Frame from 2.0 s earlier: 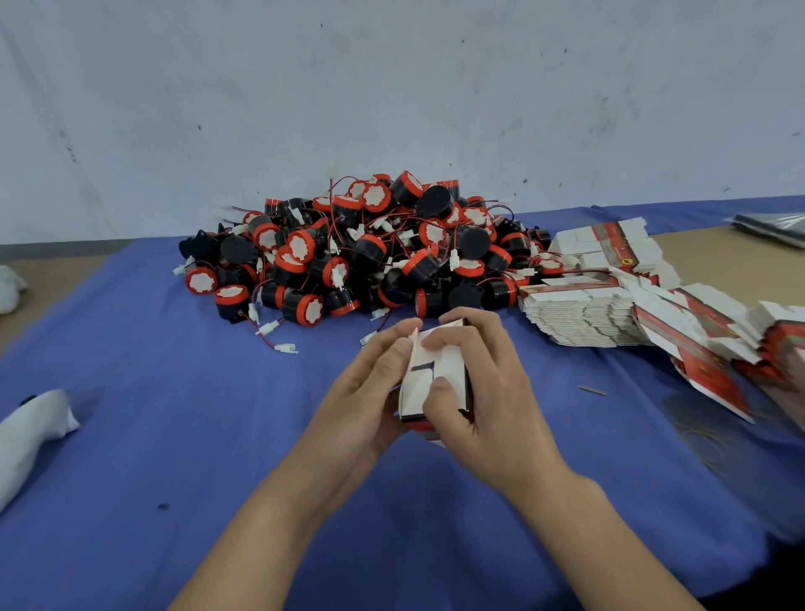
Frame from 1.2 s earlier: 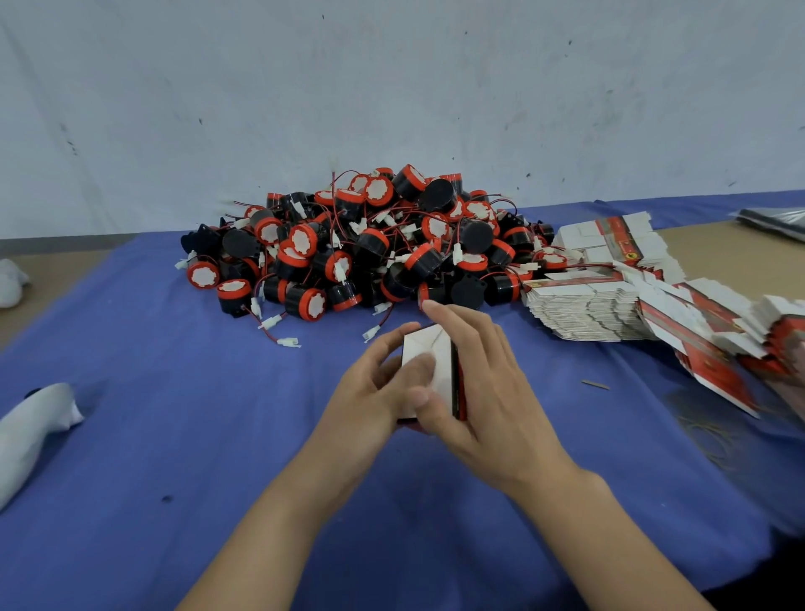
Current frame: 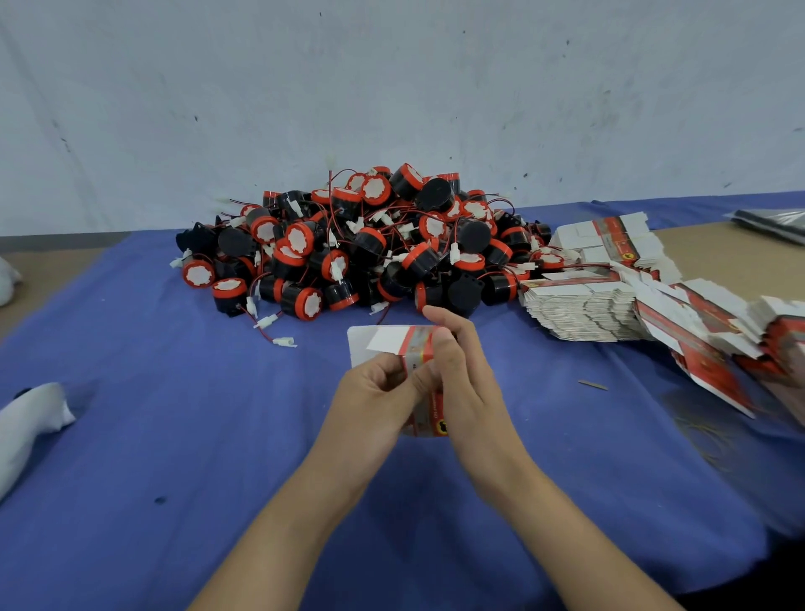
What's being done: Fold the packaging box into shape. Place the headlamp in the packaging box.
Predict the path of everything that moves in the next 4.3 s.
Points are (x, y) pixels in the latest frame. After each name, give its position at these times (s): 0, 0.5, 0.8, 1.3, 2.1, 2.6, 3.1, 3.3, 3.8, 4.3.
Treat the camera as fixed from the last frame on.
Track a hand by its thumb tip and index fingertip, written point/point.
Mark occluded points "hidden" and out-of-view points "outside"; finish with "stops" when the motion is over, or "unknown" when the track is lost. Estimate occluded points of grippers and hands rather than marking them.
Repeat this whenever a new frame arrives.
red and white packaging box: (415, 375) (428, 361) (436, 365) (414, 382) (454, 373) stops
red and black wired headlamp: (420, 258) (420, 258) (420, 258) (420, 258) (420, 258) (420, 258) (426, 246) (424, 227) (481, 291) (463, 343)
left hand: (446, 356)/(451, 368) (460, 352)/(478, 362) (461, 352)/(465, 368) (403, 427)/(445, 383) (360, 367)/(364, 340) (404, 289)/(390, 264) (431, 258)/(404, 240) (436, 235)/(406, 216) (468, 312)/(480, 264) (422, 327)/(423, 302)
right hand: (441, 334)/(417, 311) (457, 332)/(435, 312) (458, 341)/(440, 310) (426, 359)/(421, 336) (512, 296)/(490, 322) (552, 303)/(534, 300) (594, 305)/(581, 299) (593, 304)/(582, 294) (499, 251)/(459, 245) (445, 331)/(427, 279)

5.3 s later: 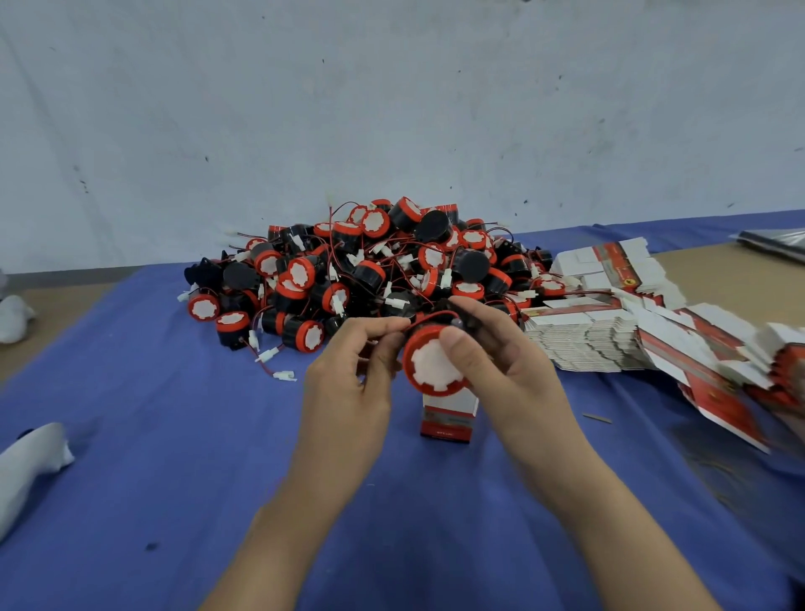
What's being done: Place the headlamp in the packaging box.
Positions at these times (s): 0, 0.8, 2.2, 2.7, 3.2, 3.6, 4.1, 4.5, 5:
red and white packaging box: (449, 411) hidden (431, 410) (418, 419) (413, 426) (421, 432) (413, 430) (408, 432) (405, 433)
red and black wired headlamp: (438, 357) (455, 344) (399, 364) (412, 405) (403, 412) (413, 418) (409, 432) (410, 425) (403, 426)
left hand: (398, 332)/(416, 318) (452, 358)/(436, 335) (370, 345)/(382, 329) (393, 393)/(411, 386) (388, 408)/(400, 368) (397, 414)/(415, 400) (396, 463)/(410, 432) (363, 444)/(392, 423) (376, 392)/(392, 390)
right hand: (444, 336)/(445, 299) (488, 328)/(477, 316) (439, 381)/(423, 373) (433, 406)/(397, 383) (420, 410)/(385, 385) (428, 402)/(410, 387) (416, 406)/(425, 380) (419, 421)/(419, 392) (414, 422)/(419, 397)

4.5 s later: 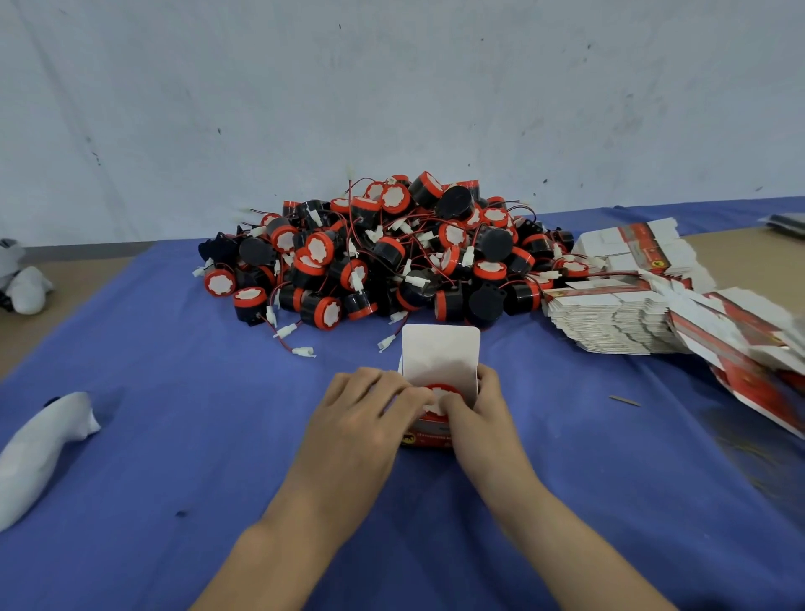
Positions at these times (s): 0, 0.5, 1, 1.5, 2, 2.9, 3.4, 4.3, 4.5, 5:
red and black wired headlamp: (436, 402) (433, 402) (424, 413) (430, 409) (430, 410) (434, 412) (433, 413) stops
left hand: (389, 420)/(420, 399) (406, 367)/(423, 365) (401, 345)/(406, 343) (391, 398)/(415, 382) (386, 426)/(415, 400) (385, 431)/(405, 404) (399, 419)/(409, 401) (373, 381)/(395, 376) (385, 381)/(403, 379) (406, 389)/(414, 372)
right hand: (445, 399)/(445, 369) (440, 400)/(446, 375) (420, 394)/(441, 377) (460, 381)/(441, 382) (449, 382)/(441, 379) (462, 402)/(446, 393) (459, 400)/(440, 380) (477, 349)/(463, 348) (475, 379)/(458, 363) (455, 391)/(446, 366)

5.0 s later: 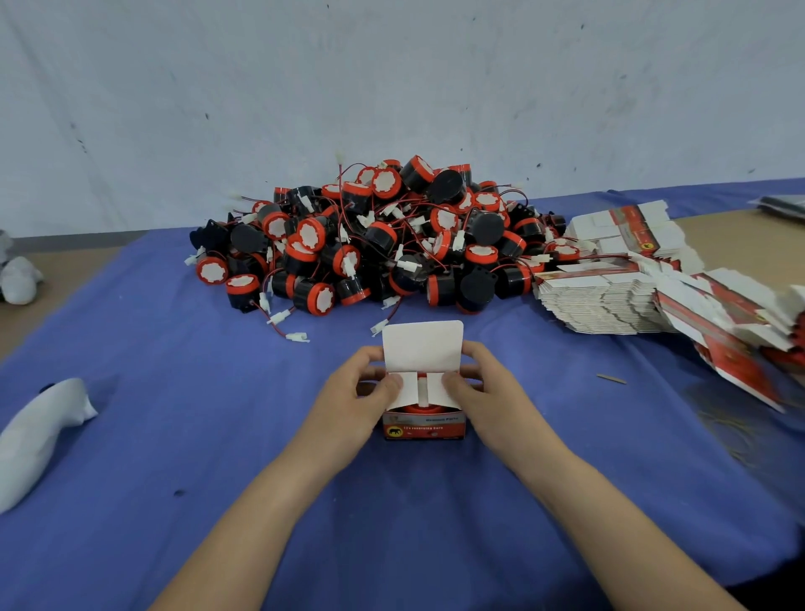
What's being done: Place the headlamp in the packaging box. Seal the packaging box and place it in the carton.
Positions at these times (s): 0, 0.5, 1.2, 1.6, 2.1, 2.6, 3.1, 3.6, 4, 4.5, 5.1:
left hand: (398, 370)/(405, 353) (389, 379)/(411, 377) (404, 406)/(412, 370) (378, 390)/(384, 373) (404, 418)/(407, 405) (416, 416)/(427, 404) (408, 396)/(419, 377) (405, 398)/(416, 388) (401, 406)/(415, 386) (409, 417)/(412, 404) (412, 422)/(416, 403)
right hand: (446, 372)/(436, 347) (459, 379)/(431, 380) (440, 409)/(420, 368) (437, 403)/(410, 377) (433, 414)/(408, 375) (428, 414)/(409, 381) (436, 396)/(413, 374) (437, 397)/(413, 375) (429, 421)/(413, 384) (433, 423)/(411, 392) (448, 418)/(419, 394)

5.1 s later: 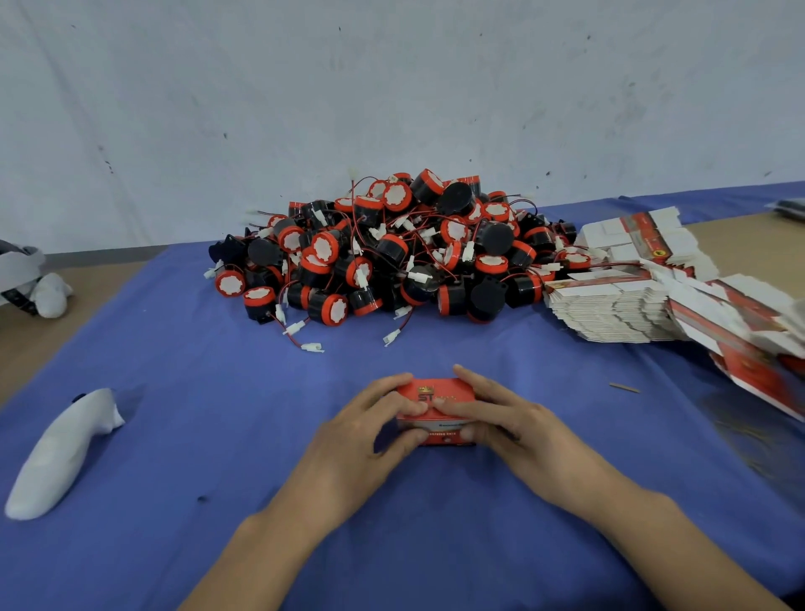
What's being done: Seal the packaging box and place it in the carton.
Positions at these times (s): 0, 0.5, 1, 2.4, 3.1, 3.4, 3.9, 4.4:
red and white packaging box: (436, 411) (433, 377) (447, 369) (498, 364) (500, 395) (511, 428) outside hidden
left hand: (425, 431)/(429, 412) (426, 351)/(435, 354) (419, 327)/(441, 350) (473, 334)/(506, 347) (476, 366)/(508, 373) (482, 399)/(521, 411) (798, 290)/outside outside
right hand: (461, 427)/(431, 403) (445, 348)/(431, 355) (474, 335)/(449, 352) (541, 339)/(519, 343) (533, 371)/(510, 376) (550, 406)/(526, 413) outside/(800, 407) outside

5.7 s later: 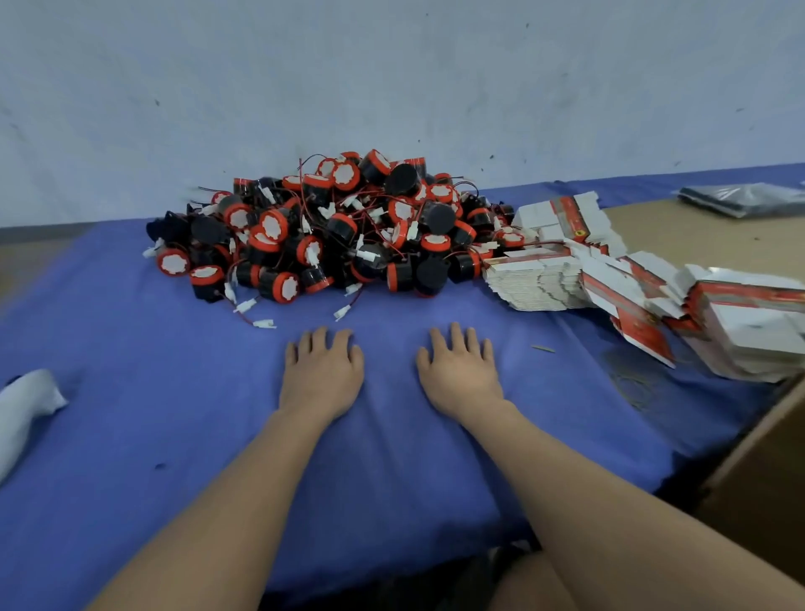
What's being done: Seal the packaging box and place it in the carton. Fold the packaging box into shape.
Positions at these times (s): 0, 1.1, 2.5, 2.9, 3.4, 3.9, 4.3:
red and white packaging box: (531, 257) (526, 263) (365, 323) (373, 331) (393, 323) (391, 310) (391, 311)
left hand: (351, 345)/(346, 328) (347, 344)/(347, 327) (371, 366)/(359, 285) (399, 366)/(358, 276) (432, 360)/(346, 255) (428, 353)/(340, 254) (428, 355)/(340, 253)
right hand: (427, 348)/(437, 325) (519, 292)/(522, 275) (402, 312)/(397, 277) (414, 316)/(396, 287) (408, 315)/(393, 274) (371, 320)/(377, 269) (375, 317)/(378, 269)

